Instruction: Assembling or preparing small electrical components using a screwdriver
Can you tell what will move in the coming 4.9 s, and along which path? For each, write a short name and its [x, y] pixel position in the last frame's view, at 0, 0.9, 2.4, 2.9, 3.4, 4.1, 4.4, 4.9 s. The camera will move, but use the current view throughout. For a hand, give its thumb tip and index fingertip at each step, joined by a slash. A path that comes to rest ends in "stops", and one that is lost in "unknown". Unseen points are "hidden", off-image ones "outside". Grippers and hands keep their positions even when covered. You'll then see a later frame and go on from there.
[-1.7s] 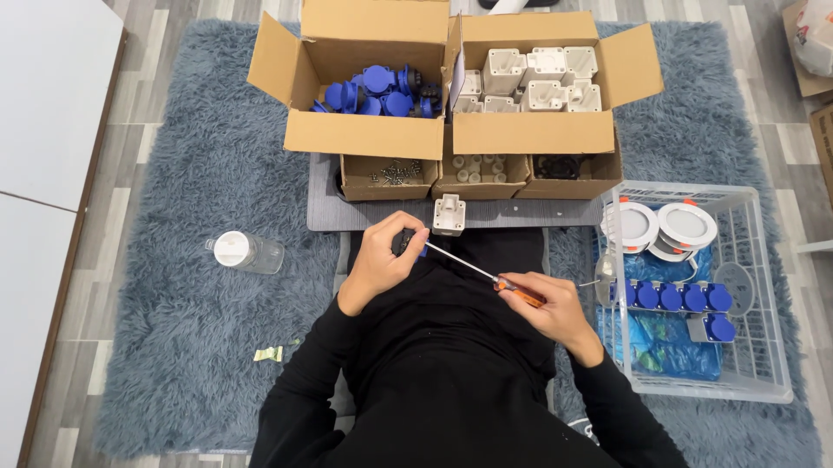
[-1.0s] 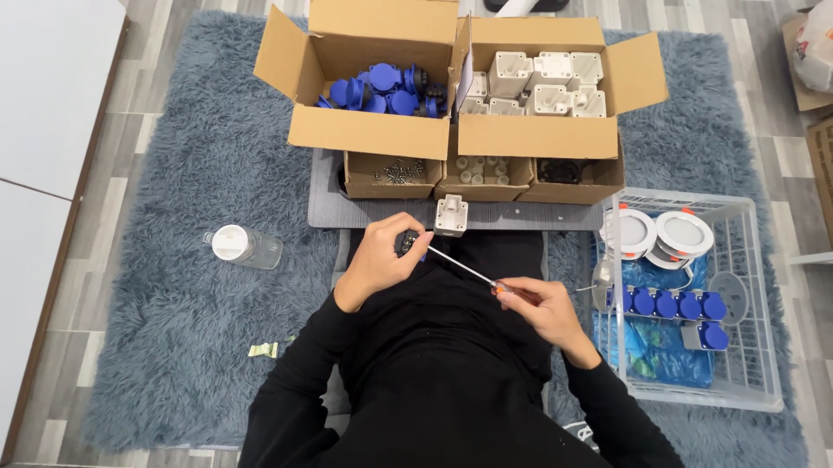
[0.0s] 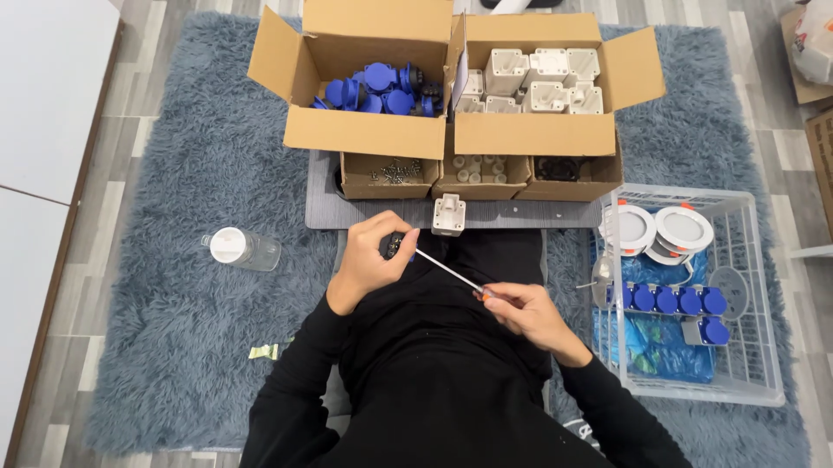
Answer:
left hand: [417, 226]/[412, 241] [415, 227]/[411, 245] [406, 221]/[404, 240] [401, 221]/[397, 237] [402, 218]/[398, 233] [410, 218]/[404, 234] [410, 219]/[403, 234] [417, 225]/[407, 242]
right hand: [490, 301]/[481, 290] [488, 299]/[478, 285] [480, 289]/[477, 268] [473, 289]/[471, 268] [474, 298]/[472, 280] [483, 300]/[480, 282] [483, 301]/[480, 283] [479, 303]/[473, 291]

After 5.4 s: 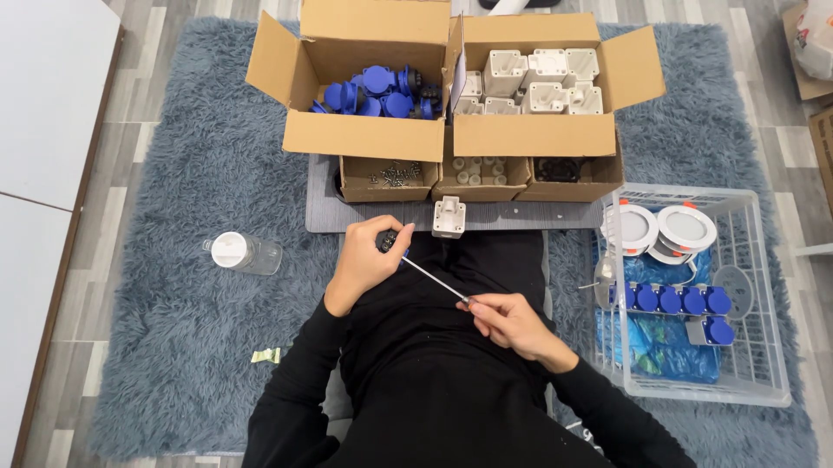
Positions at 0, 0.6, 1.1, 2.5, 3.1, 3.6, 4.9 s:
blue lidded socket with black back: [388, 242] [389, 247] [382, 247] [438, 274] [445, 285] [454, 291] [454, 304]
left hand: [410, 225]/[403, 245] [408, 231]/[404, 251] [403, 230]/[400, 250] [438, 259]/[453, 256] [428, 255]/[453, 269] [441, 266]/[457, 300] [447, 291]/[449, 317]
right hand: [476, 302]/[463, 297] [474, 307]/[466, 295] [468, 307]/[463, 291] [447, 293]/[454, 248] [438, 311]/[442, 263] [490, 270]/[464, 280] [491, 293]/[469, 290]

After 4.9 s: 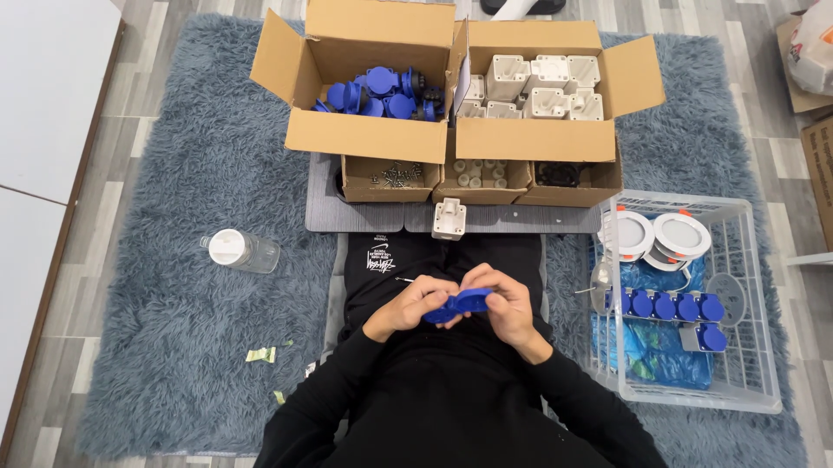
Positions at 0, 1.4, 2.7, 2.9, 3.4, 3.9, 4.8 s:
blue lidded socket with black back: [454, 304] [443, 303] [445, 288] [445, 276] [447, 274] [443, 273] [456, 279]
left hand: [449, 291]/[450, 318] [437, 266]/[454, 294] [443, 283]/[464, 265] [449, 295]/[450, 255] [457, 298]/[455, 255] [454, 289]/[451, 255] [463, 294]/[467, 256]
right hand: [492, 294]/[469, 291] [433, 325]/[451, 279] [438, 298]/[453, 268] [441, 303]/[456, 262] [460, 279]/[456, 254] [449, 293]/[455, 257] [444, 295]/[462, 256]

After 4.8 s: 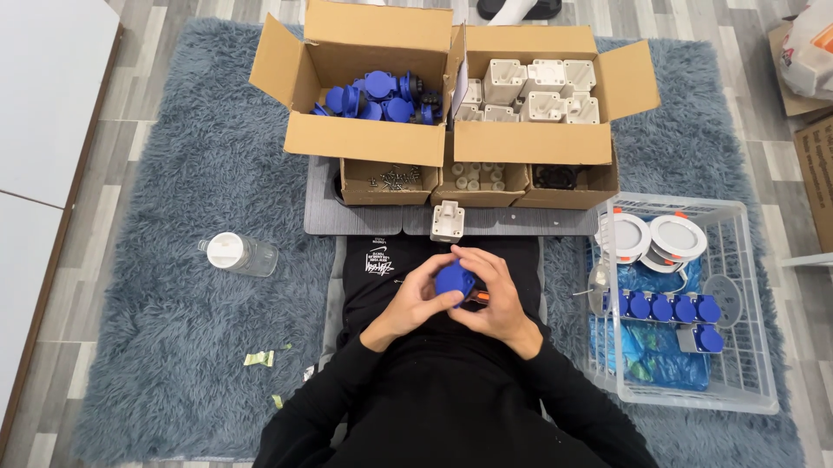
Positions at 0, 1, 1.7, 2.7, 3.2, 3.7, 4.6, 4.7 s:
blue lidded socket with black back: [453, 281] [453, 284] [449, 288] [447, 282] [442, 271] [425, 238] hidden hidden
left hand: [459, 296]/[464, 258] [440, 275]/[459, 264] [430, 261]/[459, 267] [437, 266]/[460, 256] [459, 293]/[447, 249] [443, 254]/[438, 216] [397, 128]/[393, 110] [404, 153]/[402, 136]
right hand: [441, 296]/[458, 258] [440, 298]/[455, 261] [457, 302]/[456, 267] [436, 299]/[451, 259] [446, 295]/[455, 258] [457, 288]/[465, 253] [507, 211]/[515, 189] [504, 210]/[512, 189]

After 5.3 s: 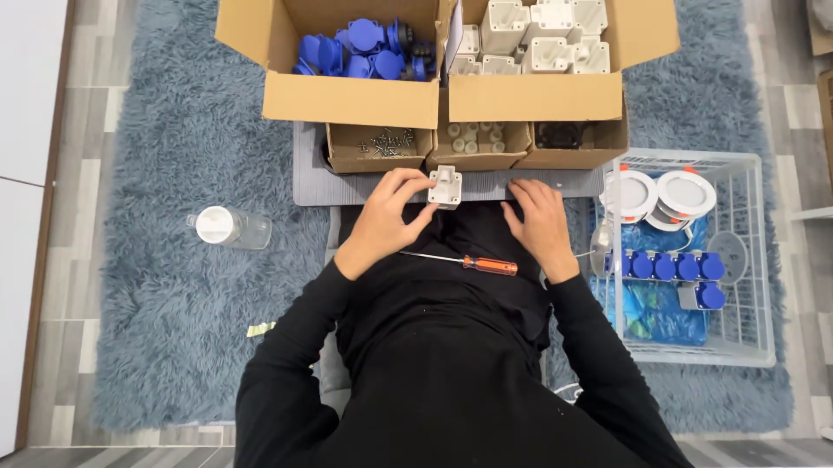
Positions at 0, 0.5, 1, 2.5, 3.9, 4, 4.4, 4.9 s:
white plastic socket housing: [445, 187] [440, 181] [444, 185] [458, 210] [445, 217] stops
left hand: [433, 205]/[434, 185] [441, 213]/[428, 170] [449, 225]/[435, 183] [457, 238]/[443, 196] stops
right hand: [503, 202]/[508, 184] [499, 202]/[497, 201] [472, 207]/[467, 205] [470, 205]/[467, 200] [449, 200]/[440, 198] stops

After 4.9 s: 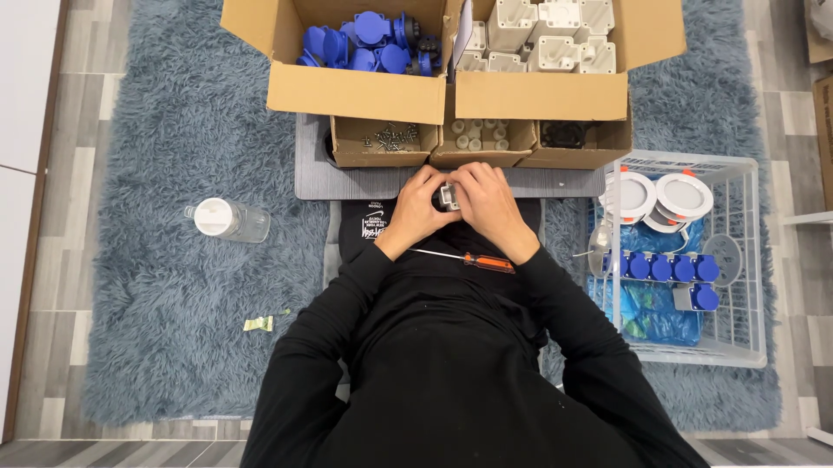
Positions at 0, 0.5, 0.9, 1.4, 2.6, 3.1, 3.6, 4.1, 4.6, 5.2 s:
left hand: [465, 215]/[452, 183] [463, 211]/[451, 183] [465, 211]/[449, 185] [462, 206]/[448, 180] [470, 215]/[457, 168] stops

